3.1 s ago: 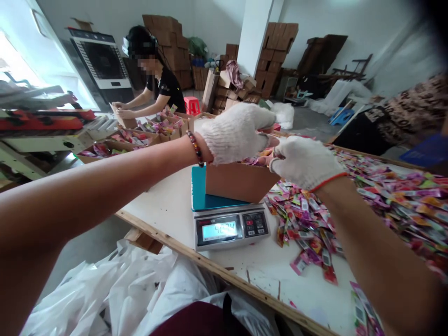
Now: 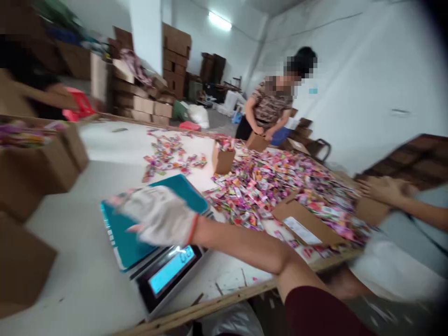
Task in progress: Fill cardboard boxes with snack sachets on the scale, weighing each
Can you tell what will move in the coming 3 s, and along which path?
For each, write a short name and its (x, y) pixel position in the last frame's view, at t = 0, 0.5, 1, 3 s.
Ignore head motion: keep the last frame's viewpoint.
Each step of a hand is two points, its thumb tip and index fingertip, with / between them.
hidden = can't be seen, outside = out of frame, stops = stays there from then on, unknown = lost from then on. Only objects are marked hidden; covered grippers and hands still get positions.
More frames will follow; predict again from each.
labelled cardboard box of sachets: (307, 227) (243, 216) (173, 203) (170, 189)

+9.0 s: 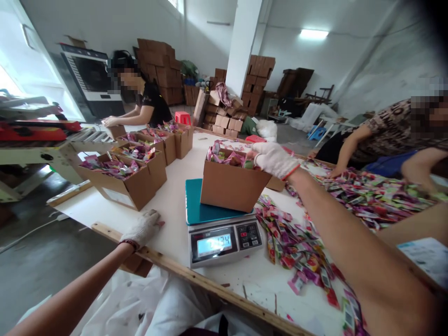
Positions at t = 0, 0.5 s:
right hand: (247, 153)/(253, 158) (338, 147)/(331, 145)

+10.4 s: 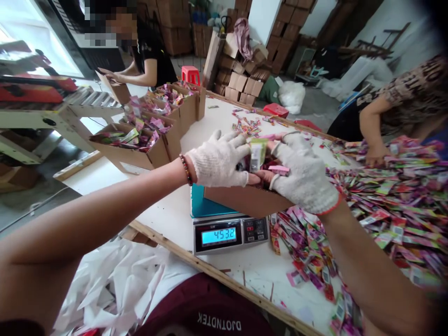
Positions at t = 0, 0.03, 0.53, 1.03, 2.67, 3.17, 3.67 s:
handful of colourful sachets: (273, 161) (272, 162) (295, 159) hidden hidden hidden hidden
left hand: (257, 178)/(251, 144) (257, 184)/(251, 150) (251, 142)/(237, 113) (153, 177)/(155, 173) (163, 205)/(164, 203) (223, 178)/(214, 174) (292, 128)/(279, 120)
right hand: (258, 172)/(261, 143) (256, 172)/(260, 145) (314, 135)/(298, 136) (335, 159)/(346, 132) (350, 170)/(339, 169) (287, 234)/(294, 229) (285, 235)/(293, 232)

